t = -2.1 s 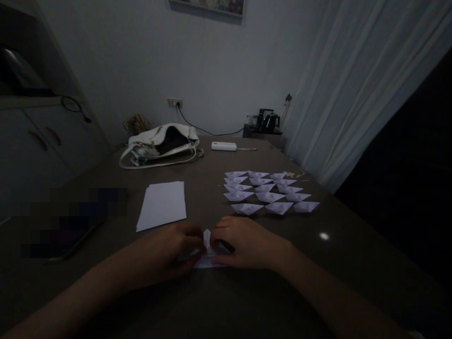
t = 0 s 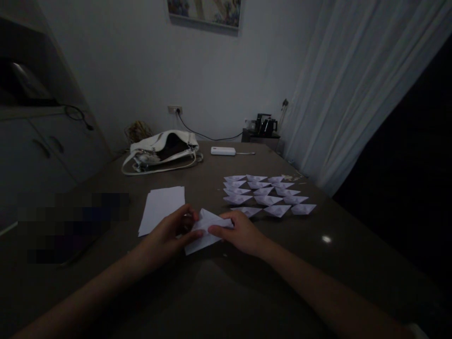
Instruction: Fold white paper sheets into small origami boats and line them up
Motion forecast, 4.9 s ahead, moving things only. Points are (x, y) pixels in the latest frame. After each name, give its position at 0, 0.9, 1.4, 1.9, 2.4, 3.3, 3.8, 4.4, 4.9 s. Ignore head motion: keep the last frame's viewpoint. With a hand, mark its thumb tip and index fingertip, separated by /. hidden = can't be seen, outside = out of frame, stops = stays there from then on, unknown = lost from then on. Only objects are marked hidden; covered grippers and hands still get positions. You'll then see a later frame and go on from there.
partly folded white paper boat: (207, 231) (207, 222) (202, 238) (208, 220) (206, 222) (206, 222) (204, 230) (204, 227) (204, 232)
left hand: (206, 231)/(198, 223) (203, 220)/(198, 237) (210, 232)/(202, 213) (201, 217)/(196, 202) (205, 233)/(210, 214) (203, 232)/(209, 205) (204, 241)/(211, 207) (204, 239)/(212, 218) (207, 241)/(216, 229)
right hand: (207, 230)/(217, 238) (219, 210)/(224, 226) (205, 233)/(204, 224) (219, 212)/(219, 205) (212, 234)/(207, 220) (213, 230)/(208, 216) (208, 237)/(200, 221) (211, 227)/(207, 212) (210, 232)/(205, 223)

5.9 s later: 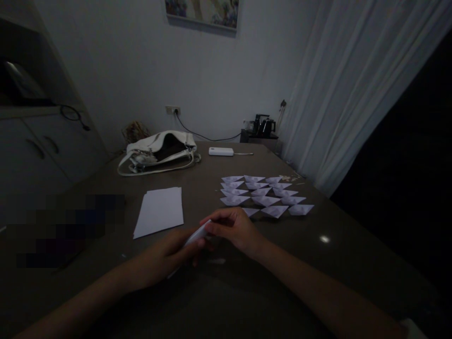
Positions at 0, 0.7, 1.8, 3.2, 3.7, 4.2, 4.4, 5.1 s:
partly folded white paper boat: (196, 237) (198, 244) (197, 254) (211, 214) (207, 213) (202, 210) (201, 210) (204, 220)
left hand: (206, 239)/(211, 245) (204, 237)/(211, 247) (208, 241)/(209, 262) (199, 218)/(197, 225) (192, 215)/(192, 216) unknown
right hand: (204, 227)/(201, 225) (206, 223)/(199, 228) (203, 231)/(202, 237) (223, 202)/(222, 206) (222, 204)/(222, 208) (220, 207)/(221, 211) (217, 212)/(219, 216) (216, 212)/(217, 215)

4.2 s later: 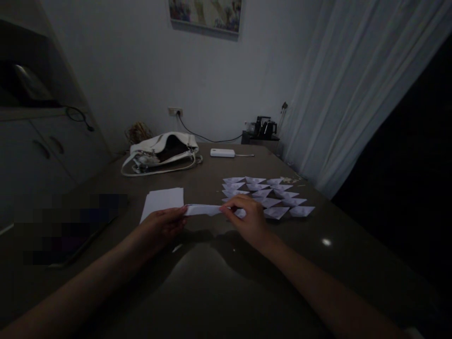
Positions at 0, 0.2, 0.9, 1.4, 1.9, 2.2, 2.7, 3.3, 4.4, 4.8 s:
partly folded white paper boat: (204, 210) (202, 210) (206, 220) (206, 217) (207, 215) (207, 214) (207, 216) (205, 242) (214, 226) (208, 244)
right hand: (221, 207)/(223, 211) (219, 212)/(221, 216) (218, 212)/(218, 216) (219, 209)/(220, 212) (221, 206)/(222, 210) (221, 206)/(222, 209) (221, 206)/(222, 210) (205, 233)/(209, 235) (221, 214)/(223, 220) (212, 233)/(217, 235)

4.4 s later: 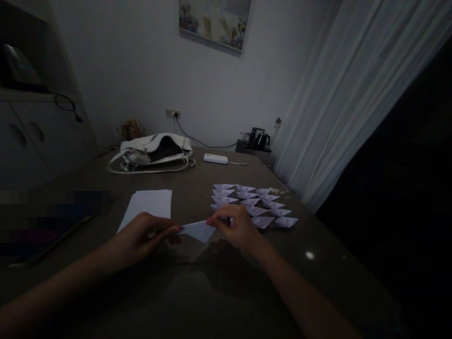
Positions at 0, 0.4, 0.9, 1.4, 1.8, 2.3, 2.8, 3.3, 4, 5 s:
partly folded white paper boat: (200, 232) (192, 250) (192, 252) (191, 251) (225, 209) (190, 258) (190, 246) (188, 254) (191, 245) (198, 243)
left hand: (181, 230)/(180, 243) (181, 222)/(189, 214) (186, 242)/(178, 260) (187, 246)/(177, 262) (180, 235)/(176, 249) (188, 252)/(179, 268) (186, 247)/(176, 267) (191, 248)/(200, 235) (193, 246)/(198, 230) (193, 245)/(196, 231)
right hand: (208, 220)/(210, 226) (197, 238)/(202, 241) (195, 236)/(206, 242) (192, 240)/(198, 243) (232, 195)/(233, 203) (190, 245)/(196, 247) (200, 230)/(199, 216) (196, 239)/(198, 236) (189, 242)/(191, 215) (198, 236)/(203, 217)

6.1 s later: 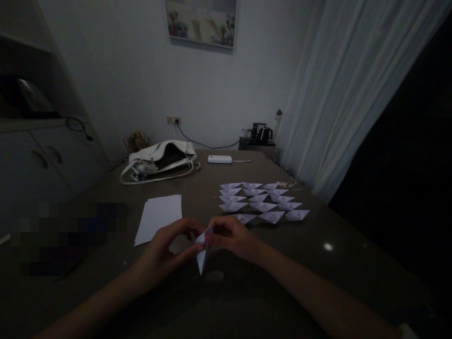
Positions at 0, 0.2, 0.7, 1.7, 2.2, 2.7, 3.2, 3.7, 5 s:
partly folded white paper boat: (203, 249) (201, 252) (202, 258) (199, 245) (217, 241) (206, 223) (198, 237) (198, 255) (198, 259)
left hand: (204, 245)/(205, 235) (199, 243)/(202, 239) (199, 249)/(198, 254) (201, 234)/(199, 238) (195, 235)/(193, 230) (203, 244)/(206, 235) (191, 219)/(189, 231) (202, 236)/(197, 243) (201, 243)/(198, 237)
right hand: (204, 240)/(209, 241) (202, 239)/(209, 243) (205, 248)/(210, 248) (207, 228)/(210, 230) (216, 219)/(219, 211) (224, 209)/(225, 199) (212, 240)/(203, 228) (201, 247)/(203, 236) (199, 249)/(201, 250)

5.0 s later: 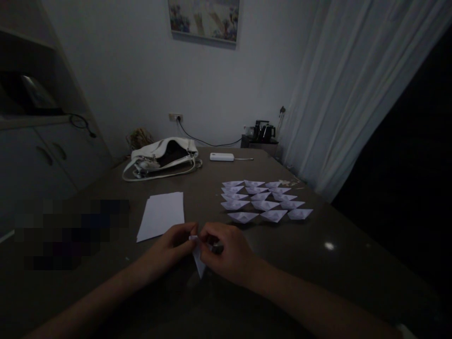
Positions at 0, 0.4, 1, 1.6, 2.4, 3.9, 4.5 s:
partly folded white paper boat: (199, 256) (200, 254) (199, 251) (205, 245) (206, 241) (208, 230) (208, 229)
left hand: (202, 241)/(200, 234) (200, 242)/(197, 238) (203, 239)/(195, 238) (204, 234)/(199, 237) (201, 236)/(200, 240) (205, 230)/(199, 240) (202, 228)/(195, 232)
right hand: (200, 247)/(202, 248) (200, 246)/(201, 244) (202, 243)/(198, 242) (202, 234)/(205, 233) (211, 218)/(209, 217) (208, 225)/(202, 226) (208, 223)/(205, 225)

